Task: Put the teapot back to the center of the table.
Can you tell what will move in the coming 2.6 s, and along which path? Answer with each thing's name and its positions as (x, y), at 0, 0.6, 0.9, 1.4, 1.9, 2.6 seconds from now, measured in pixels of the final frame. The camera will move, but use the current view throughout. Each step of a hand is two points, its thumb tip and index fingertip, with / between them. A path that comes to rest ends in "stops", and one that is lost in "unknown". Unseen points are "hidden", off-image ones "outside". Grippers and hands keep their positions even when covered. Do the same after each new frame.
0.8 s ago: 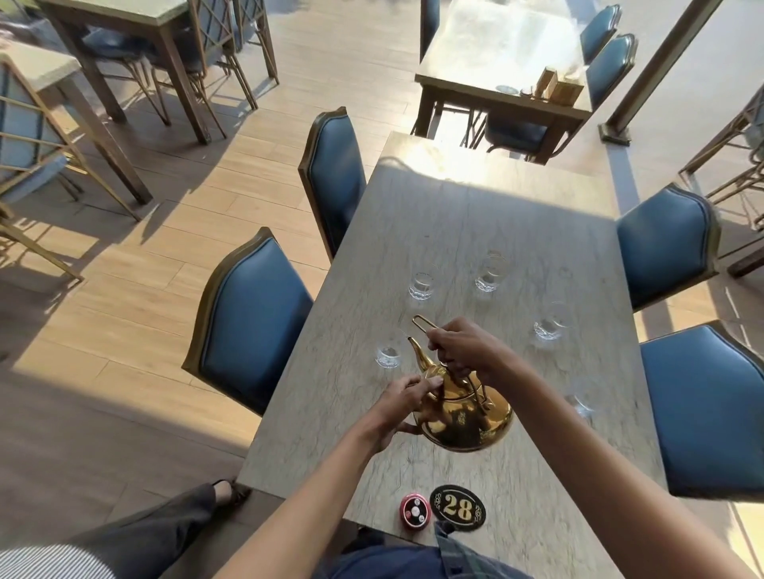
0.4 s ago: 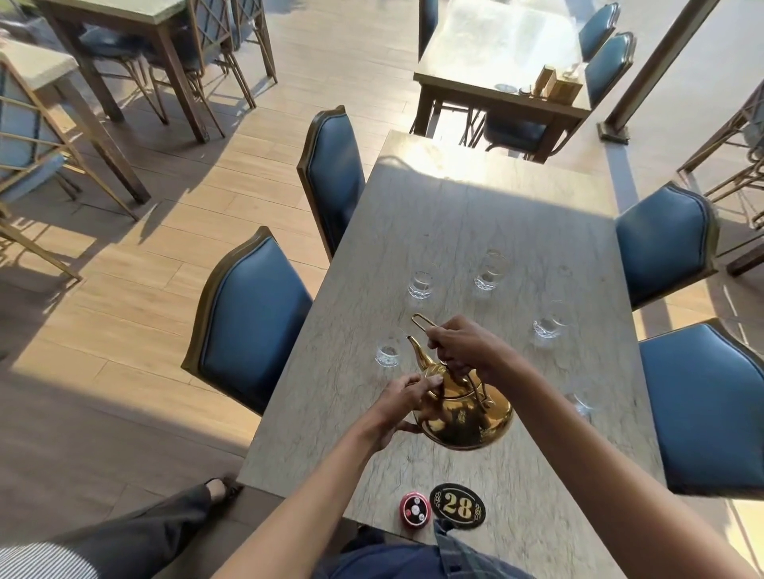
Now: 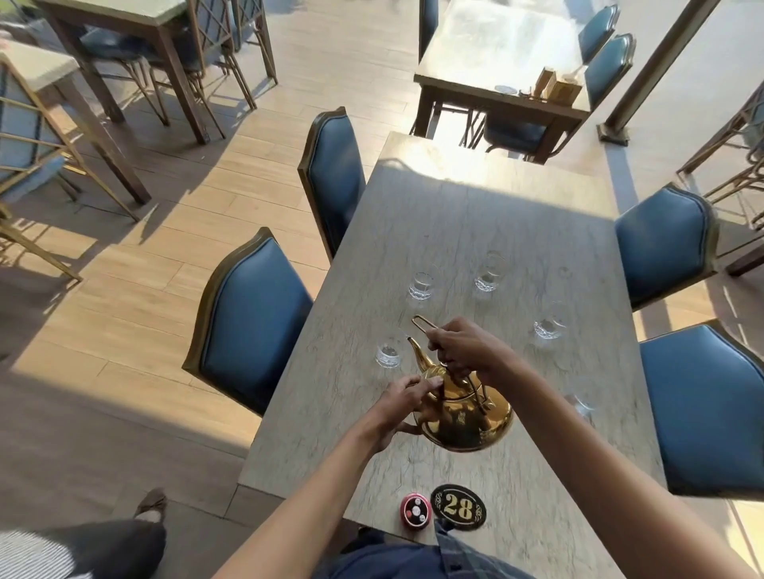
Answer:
golden teapot: (462, 407) (448, 409) (439, 398) (479, 406) (500, 413) (495, 364)
left hand: (438, 377)/(439, 387) (432, 381)/(427, 380) (432, 372)/(418, 358) (473, 383)/(453, 351) (494, 402)/(473, 391) (489, 355)/(476, 346)
right hand: (425, 333)/(428, 352) (424, 341)/(427, 359) (436, 339)/(435, 358) (500, 351)/(490, 370) (518, 383)/(508, 392) (506, 341)/(495, 349)

